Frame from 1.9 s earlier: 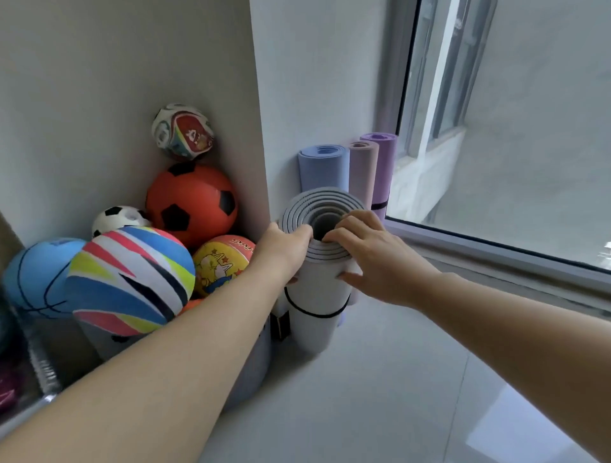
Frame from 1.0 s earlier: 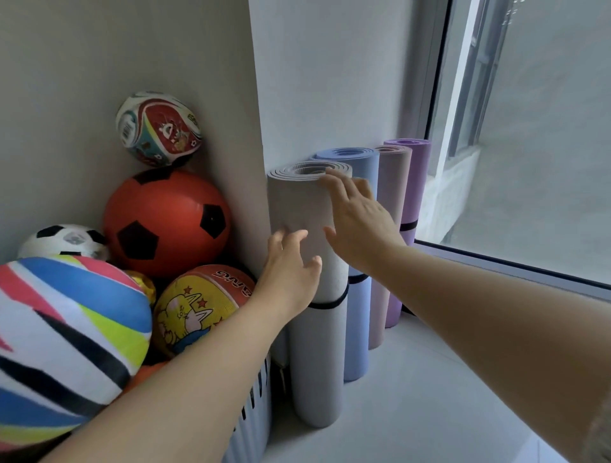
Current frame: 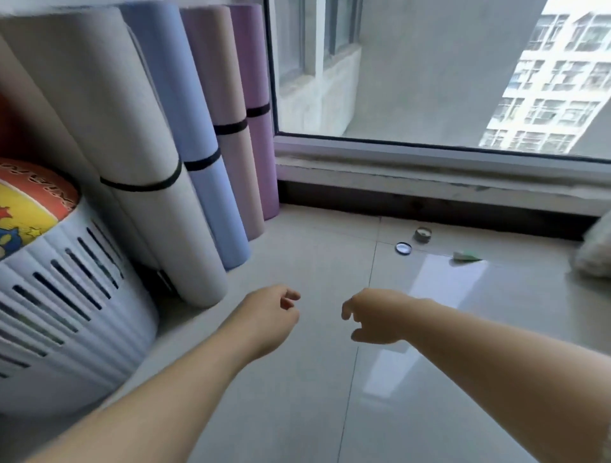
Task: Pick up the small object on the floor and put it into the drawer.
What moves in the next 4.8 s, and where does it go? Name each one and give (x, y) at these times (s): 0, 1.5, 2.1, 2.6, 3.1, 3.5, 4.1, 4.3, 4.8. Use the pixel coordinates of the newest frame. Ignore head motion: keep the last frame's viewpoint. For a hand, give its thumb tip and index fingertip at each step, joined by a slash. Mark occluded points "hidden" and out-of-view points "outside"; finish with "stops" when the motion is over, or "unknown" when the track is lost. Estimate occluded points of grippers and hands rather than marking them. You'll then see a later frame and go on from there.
small patterned candle tin: (423, 234) (423, 234) (430, 233) (422, 227) (391, 221) (385, 214) (401, 160) (404, 149) (404, 141)
round patterned tin lid: (403, 248) (403, 248) (403, 248) (403, 248) (403, 248) (407, 256) (419, 136) (409, 135) (409, 135)
left hand: (295, 303)/(302, 290) (391, 177)/(394, 175) (408, 204)/(411, 201) (400, 217)/(402, 216) (384, 212)/(395, 219) (378, 206)/(389, 212) (389, 156)/(403, 159) (396, 144)/(411, 143) (393, 134)/(408, 139)
right hand: (351, 329)/(340, 309) (444, 210)/(436, 206) (433, 237)/(427, 224) (421, 231)/(415, 222) (405, 220)/(400, 210) (415, 254)/(403, 250) (415, 135)/(422, 133) (407, 138)/(415, 134) (404, 140)/(406, 125)

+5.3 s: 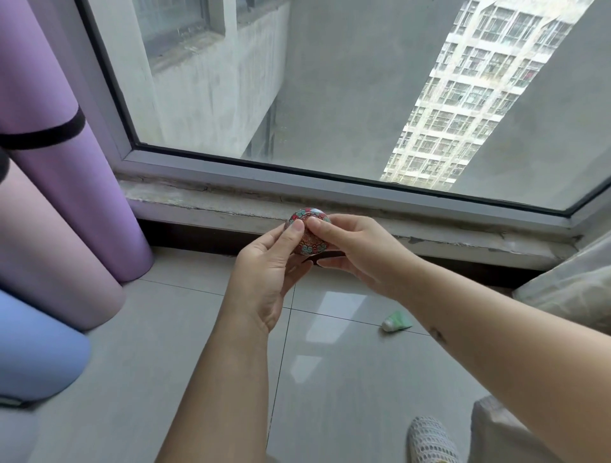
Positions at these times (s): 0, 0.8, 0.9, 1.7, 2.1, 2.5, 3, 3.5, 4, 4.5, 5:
small patterned candle tin: (308, 236) (318, 235) (324, 243) (327, 256) (325, 279) (312, 254) (181, 295) hidden hidden hidden hidden
round patterned tin lid: (309, 230) (318, 229) (325, 238) (326, 251) (324, 276) (312, 250) (183, 289) hidden hidden hidden hidden
small green tube with white cap: (397, 323) (397, 323) (397, 323) (397, 323) (391, 331) (350, 296) (274, 289) hidden hidden hidden hidden
left hand: (299, 222)/(309, 220) (308, 221)/(324, 216) (317, 226)/(328, 220) (331, 250)/(322, 238) (329, 274)/(322, 263) (316, 249)/(307, 236) (180, 283)/(160, 266) unknown
right hand: (303, 223)/(297, 227) (315, 221)/(316, 229) (324, 224)/(317, 233) (404, 317)/(395, 302) (403, 329)/(391, 320) (339, 288)/(342, 293) (237, 279)/(228, 243) unknown

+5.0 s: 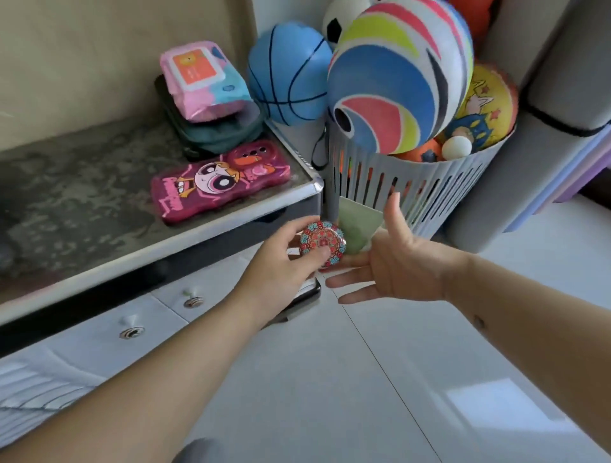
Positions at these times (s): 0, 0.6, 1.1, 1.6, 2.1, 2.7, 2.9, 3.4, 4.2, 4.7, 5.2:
small patterned candle tin: (322, 247) (252, 315) (164, 381) (186, 355) outside outside outside (71, 423) (115, 348) (117, 351) (114, 355)
round patterned tin lid: (323, 242) (253, 312) (163, 375) (185, 347) outside outside outside (70, 419) (115, 345) (116, 349) (114, 352)
small green tube with white cap: (358, 224) (290, 279) (225, 324) (237, 308) (116, 399) outside outside (125, 359) (158, 329) (153, 335) (151, 342)
white cabinet door: (91, 353) (91, 353) (91, 353) (104, 351) (83, 425) outside outside outside stops
left hand: (329, 247)/(326, 217) (247, 313)/(242, 297) (114, 385)/(124, 335) (137, 364)/(148, 335) outside outside outside (98, 420)/(82, 395) (119, 355)/(108, 339) (129, 354)/(131, 347) (129, 385)/(143, 363)
right hand: (383, 187)/(320, 245) (256, 308)/(259, 280) (166, 364)/(192, 324) (182, 339)/(206, 308) outside/(68, 421) outside outside (77, 393)/(93, 385) (136, 336)/(141, 318) (155, 334)/(157, 346) (161, 338)/(158, 354)

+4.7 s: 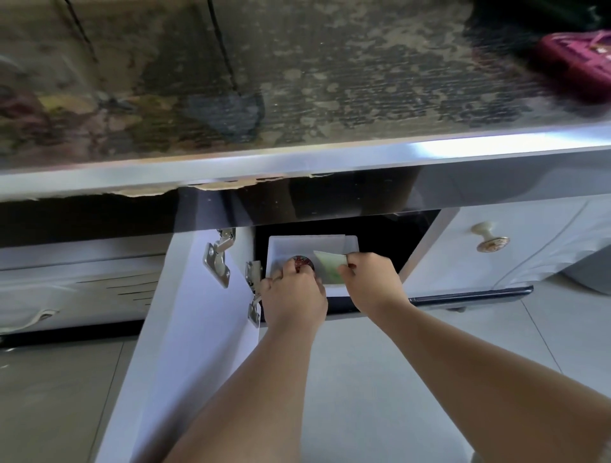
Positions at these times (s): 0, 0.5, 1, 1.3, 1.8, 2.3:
white cabinet door: (191, 329) (191, 329) (191, 329) (191, 329) (199, 427) (305, 316)
left hand: (313, 275)/(307, 269) (315, 310)/(324, 292) (306, 314)/(319, 286) (331, 296)/(336, 281) (149, 431)/outside (413, 357)/(414, 401)
right hand: (346, 264)/(346, 279) (361, 272)/(369, 289) (355, 263)/(357, 271) (365, 290)/(381, 308) outside (468, 374)/(458, 372)

